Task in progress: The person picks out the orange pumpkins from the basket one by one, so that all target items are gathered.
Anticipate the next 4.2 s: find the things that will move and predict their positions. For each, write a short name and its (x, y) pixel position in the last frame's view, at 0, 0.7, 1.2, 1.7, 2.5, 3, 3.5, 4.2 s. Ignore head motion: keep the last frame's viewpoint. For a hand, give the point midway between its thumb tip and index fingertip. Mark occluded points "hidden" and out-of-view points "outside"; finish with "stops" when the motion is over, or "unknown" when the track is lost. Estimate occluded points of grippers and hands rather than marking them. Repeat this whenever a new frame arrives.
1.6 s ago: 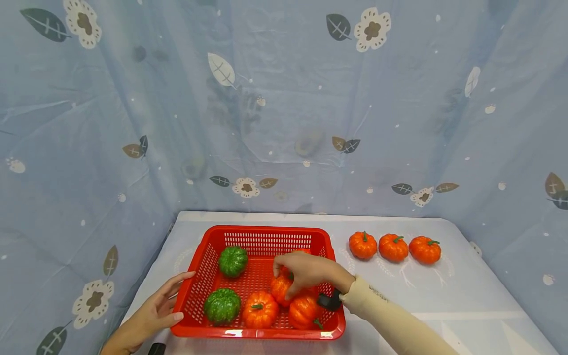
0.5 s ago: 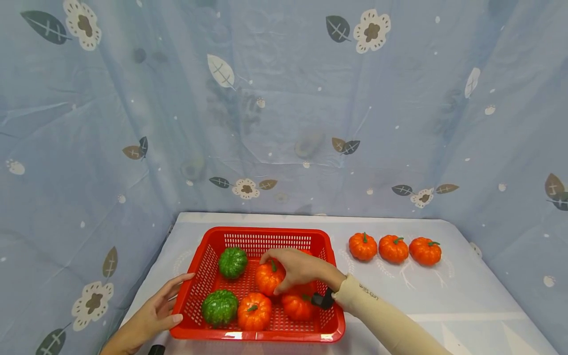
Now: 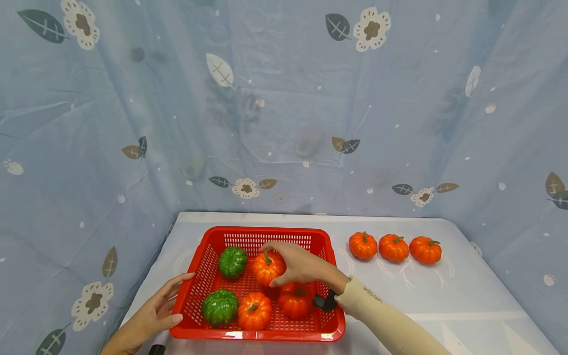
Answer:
orange pumpkin: (268, 268) (281, 258) (300, 253) (323, 250) (356, 256) (370, 265) (376, 274) (376, 275)
right hand: (262, 268) (277, 256) (295, 253) (320, 250) (355, 254) (367, 266) (373, 271) (373, 272)

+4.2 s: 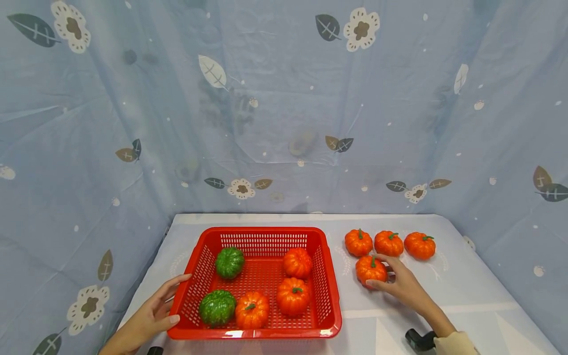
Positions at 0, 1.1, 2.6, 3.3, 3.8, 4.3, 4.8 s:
right hand: (369, 269) (343, 243) (254, 278) (246, 298) (246, 310) (248, 312) (245, 304)

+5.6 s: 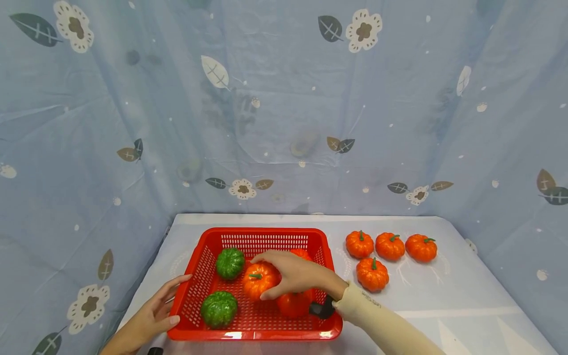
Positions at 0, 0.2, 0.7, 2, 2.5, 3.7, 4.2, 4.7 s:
orange pumpkin: (260, 281) (263, 278) (276, 270) (317, 264) (338, 261) (403, 267) (410, 274) (408, 277)
right hand: (253, 281) (256, 278) (268, 268) (312, 262) (334, 259) (400, 263) (408, 270) (407, 273)

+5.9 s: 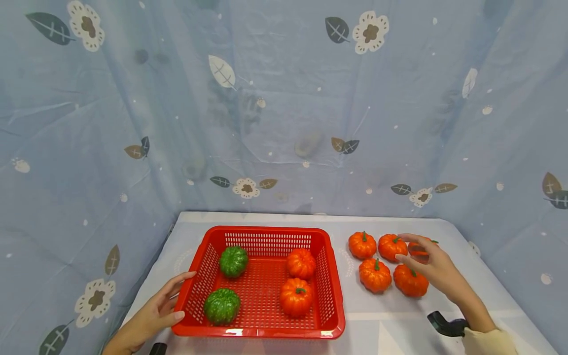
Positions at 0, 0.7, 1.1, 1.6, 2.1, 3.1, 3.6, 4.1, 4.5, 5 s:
orange pumpkin: (301, 263) (301, 263) (301, 263) (301, 263) (301, 263) (294, 264) (296, 268) (300, 271) (290, 260) (290, 252)
right hand: (396, 247) (348, 240) (322, 240) (289, 249) (279, 259) (280, 267) (284, 271) (289, 273) (281, 262) (282, 253)

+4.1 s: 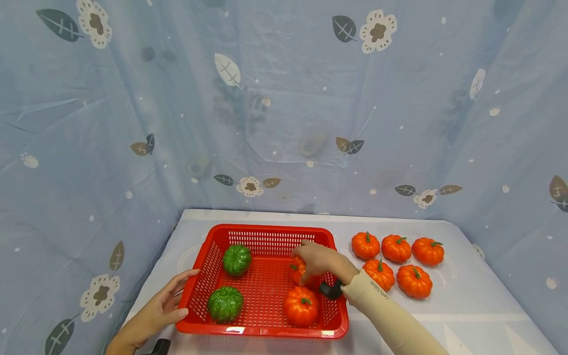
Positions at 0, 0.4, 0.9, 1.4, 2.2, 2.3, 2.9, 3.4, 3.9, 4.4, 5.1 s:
orange pumpkin: (303, 270) (294, 259) (294, 251) (303, 248) (325, 248) (329, 250) (354, 249) (381, 252) (409, 257) (432, 263) (449, 273)
right hand: (292, 272) (284, 261) (285, 252) (295, 248) (318, 247) (321, 247) (348, 246) (377, 249) (405, 252) (431, 259) (452, 267)

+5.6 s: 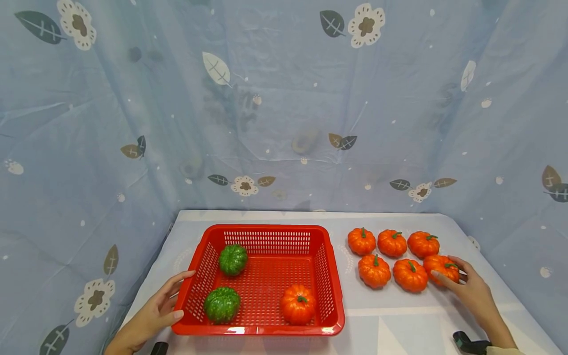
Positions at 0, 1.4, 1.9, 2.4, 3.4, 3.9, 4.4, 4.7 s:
right hand: (443, 264) (405, 239) (366, 235) (336, 234) (283, 246) (285, 292) (289, 297) (278, 296)

